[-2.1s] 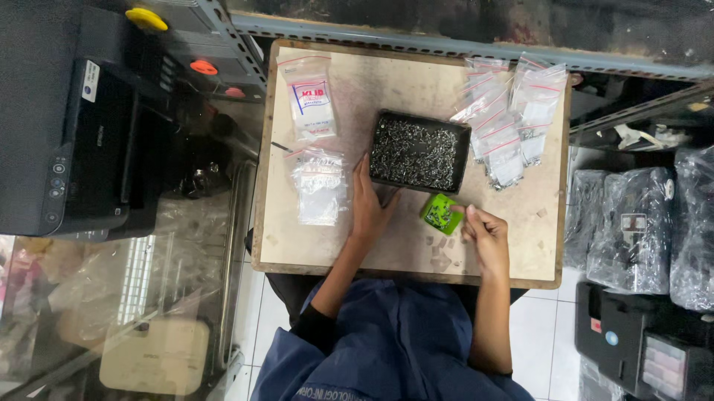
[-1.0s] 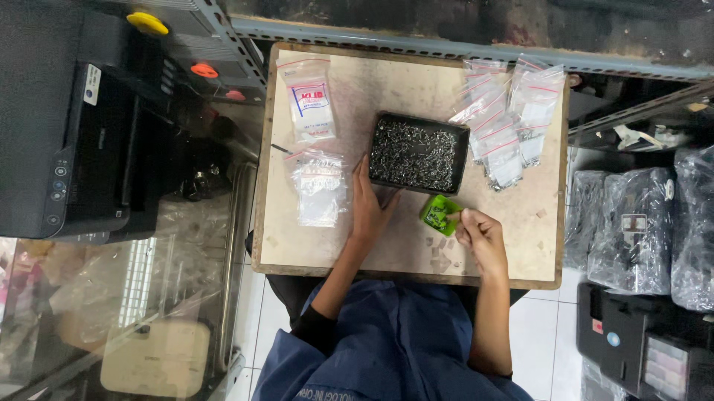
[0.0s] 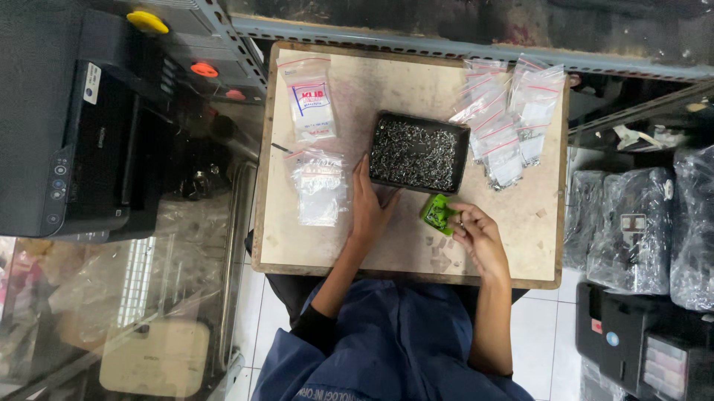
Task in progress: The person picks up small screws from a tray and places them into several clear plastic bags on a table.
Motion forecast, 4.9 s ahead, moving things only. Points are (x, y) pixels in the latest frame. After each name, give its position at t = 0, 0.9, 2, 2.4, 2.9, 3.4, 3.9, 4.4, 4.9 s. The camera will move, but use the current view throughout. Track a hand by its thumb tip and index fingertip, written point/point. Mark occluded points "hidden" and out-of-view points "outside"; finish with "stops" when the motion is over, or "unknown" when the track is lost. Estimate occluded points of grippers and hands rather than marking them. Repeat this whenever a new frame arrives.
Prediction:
right hand: (464, 214)/(451, 205) (464, 212)/(466, 208) (479, 212)/(469, 186) (450, 163)/(441, 141) (442, 166)/(435, 152) (452, 182)/(444, 171) (455, 213)/(457, 201) (460, 212)/(461, 198) (453, 216)/(456, 203)

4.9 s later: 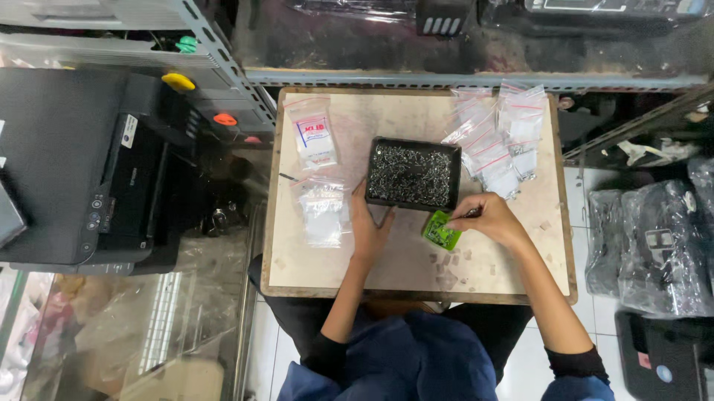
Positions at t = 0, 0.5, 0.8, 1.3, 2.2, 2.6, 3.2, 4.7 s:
left hand: (394, 209)/(365, 178) (392, 209)/(365, 177) (392, 209)/(365, 179) (392, 209)/(365, 178) (390, 209)/(364, 178) (390, 208)/(365, 178) (391, 206)/(364, 178) (339, 207)/(288, 198)
right hand: (449, 227)/(451, 215) (458, 216)/(455, 206) (459, 220)/(456, 210) (460, 216)/(450, 207) (466, 216)/(454, 208) (466, 213)/(456, 206) (464, 216)/(455, 208) (392, 246)/(383, 240)

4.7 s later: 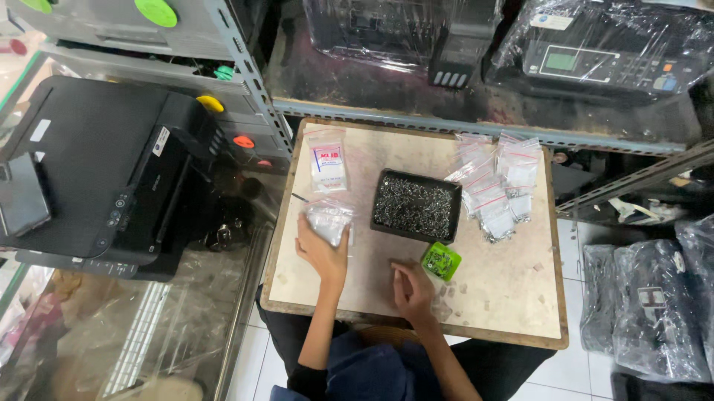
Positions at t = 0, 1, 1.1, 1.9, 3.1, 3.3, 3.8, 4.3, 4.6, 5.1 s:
small green plastic cup: (441, 262) (441, 262) (441, 262) (441, 262) (441, 262) (441, 262) (454, 256) (443, 237) (436, 237) (428, 238)
small clear zip bag: (328, 223) (379, 269) (383, 266) (385, 264) (361, 249) (360, 244) (382, 220) (393, 229) (398, 235) (400, 243)
left hand: (348, 229)/(301, 215) (381, 263)/(386, 265) (383, 260)/(391, 259) (372, 255)/(370, 246) (382, 254)/(389, 254) (345, 246)/(370, 235) (361, 218)/(396, 205) (400, 221)/(426, 217) (402, 220)/(438, 235) (403, 220)/(442, 231)
right hand: (396, 268)/(388, 262) (401, 270)/(397, 254) (401, 268)/(398, 258) (403, 276)/(412, 265) (380, 287)/(382, 269) (423, 274)/(461, 257) (442, 271)/(483, 239) (428, 252)/(460, 218) (425, 254)/(439, 223) (427, 259)/(416, 239)

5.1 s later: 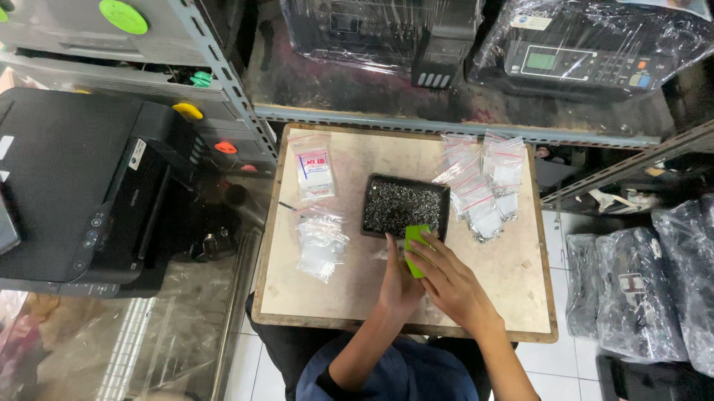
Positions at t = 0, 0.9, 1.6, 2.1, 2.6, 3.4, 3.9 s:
small green plastic cup: (417, 250) (449, 257) stops
small clear zip bag: (389, 252) (377, 245) (385, 260) (409, 273) (413, 283) (414, 299) (425, 305)
left hand: (391, 230)/(430, 237) (369, 244)/(355, 224) (393, 251)/(393, 250) (410, 266)/(406, 257) (412, 277)/(413, 272) (417, 301)/(419, 299) (413, 305)/(413, 303)
right hand: (417, 270)/(406, 251) (444, 272)/(471, 256) (393, 265)/(394, 266) (431, 266)/(431, 265) (426, 277)/(431, 276) (420, 300)/(425, 302) (427, 306)/(448, 314)

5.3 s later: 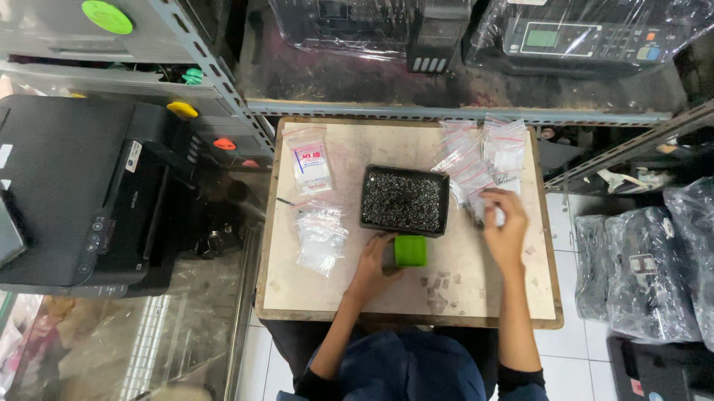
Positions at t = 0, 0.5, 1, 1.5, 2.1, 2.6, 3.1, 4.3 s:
small clear zip bag: (491, 212) (507, 224) stops
right hand: (489, 204)/(480, 197) (389, 218)/(394, 214) (381, 217)/(389, 216) (393, 209)/(403, 227) (435, 180)/(440, 195) (439, 179)/(444, 198) (430, 186)/(440, 192) (433, 185)/(432, 186)

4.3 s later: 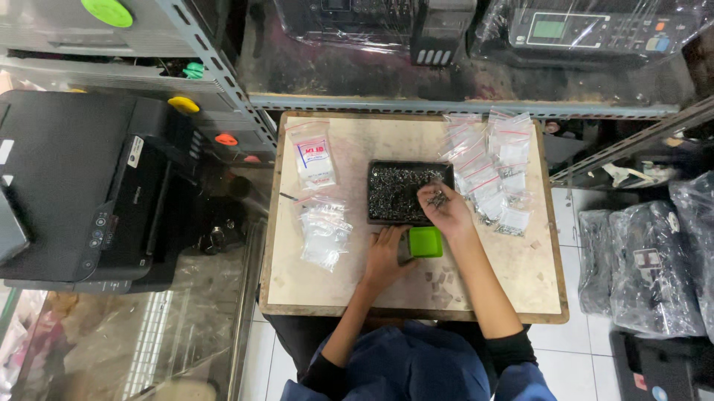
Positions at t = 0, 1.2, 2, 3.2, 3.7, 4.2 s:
handful of small screws: (437, 199) (443, 213) (421, 245) (383, 245) stops
left hand: (419, 263)/(409, 228) (424, 273)/(406, 229) (410, 222)/(423, 217) (381, 232)/(381, 236) stops
right hand: (438, 181)/(436, 181) (446, 198)/(439, 191) (472, 212)/(460, 230) (432, 234)/(429, 229) (426, 225)/(429, 230) (426, 230)/(432, 233)

